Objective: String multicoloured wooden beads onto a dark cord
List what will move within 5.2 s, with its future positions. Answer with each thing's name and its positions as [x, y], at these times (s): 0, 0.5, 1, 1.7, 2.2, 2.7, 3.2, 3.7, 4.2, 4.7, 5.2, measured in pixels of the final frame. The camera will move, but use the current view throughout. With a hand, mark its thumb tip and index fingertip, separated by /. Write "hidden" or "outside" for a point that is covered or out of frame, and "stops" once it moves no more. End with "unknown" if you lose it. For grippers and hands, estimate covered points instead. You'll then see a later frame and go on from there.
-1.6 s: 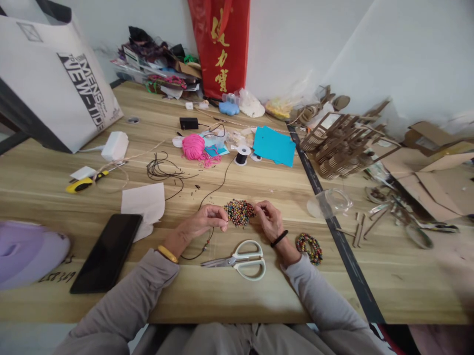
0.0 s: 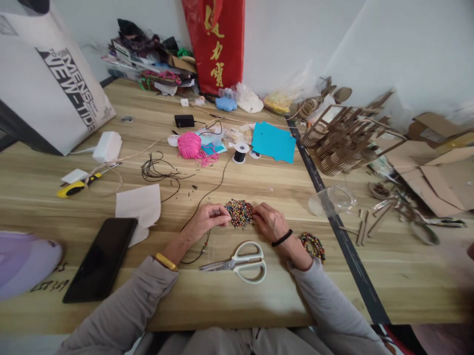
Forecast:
small wooden bead: [253, 214] [248, 214] [234, 219] [234, 223] stops
right hand: [255, 215]/[252, 216] [250, 215]/[249, 216] [237, 222]/[235, 222] [237, 225]/[232, 224] [237, 226]/[233, 224] stops

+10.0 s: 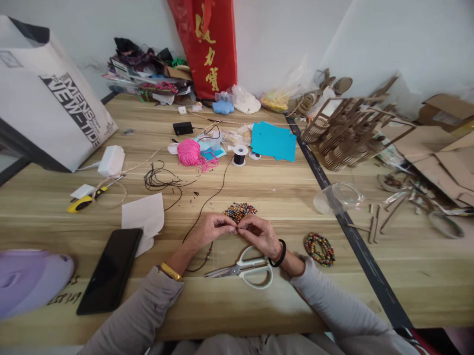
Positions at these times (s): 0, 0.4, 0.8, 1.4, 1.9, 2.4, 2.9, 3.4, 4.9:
left hand: [236, 230]/[237, 228] [237, 232]/[235, 228] [237, 233]/[236, 226] [233, 223]/[237, 225] [237, 234]/[235, 232] [224, 237]/[222, 237] [232, 222]/[227, 224] [233, 222]/[228, 225] [236, 231]/[235, 232]
right hand: [239, 231]/[238, 231] [238, 232]/[237, 231] [239, 230]/[238, 230] [243, 229]/[240, 230] [241, 232]/[238, 233] [247, 221]/[244, 225] [242, 229]/[239, 231] stops

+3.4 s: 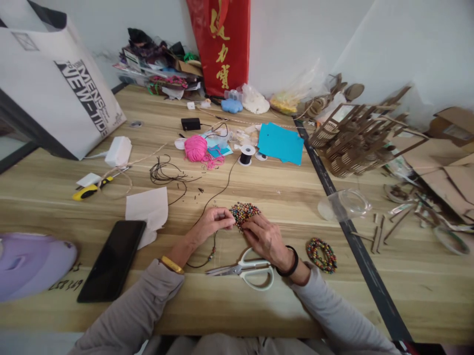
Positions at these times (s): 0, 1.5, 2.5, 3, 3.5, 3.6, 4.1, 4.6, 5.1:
left hand: [237, 221]/[232, 224] [239, 230]/[239, 231] stops

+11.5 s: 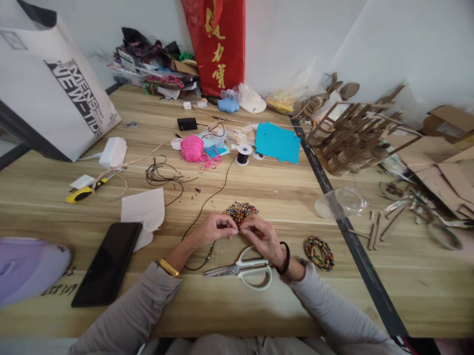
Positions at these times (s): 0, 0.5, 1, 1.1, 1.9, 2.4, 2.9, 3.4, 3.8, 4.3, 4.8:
left hand: [239, 234]/[236, 233] [239, 234]/[235, 234] [240, 234]/[236, 235] [239, 234]/[236, 235] [235, 239]/[240, 244] [244, 236]/[242, 232] [240, 234]/[240, 235] [238, 231]/[235, 233] [240, 234]/[235, 236] [238, 233]/[237, 235] [236, 227]/[232, 228]
right hand: [243, 231]/[241, 233] [240, 235]/[242, 238] [245, 230]/[244, 236] [247, 228]/[245, 235] [252, 228]/[249, 233] [244, 233]/[242, 238] [244, 233]/[242, 238] [256, 220]/[255, 220] [248, 236]/[247, 239] [254, 225]/[253, 225] [257, 220]/[254, 222]

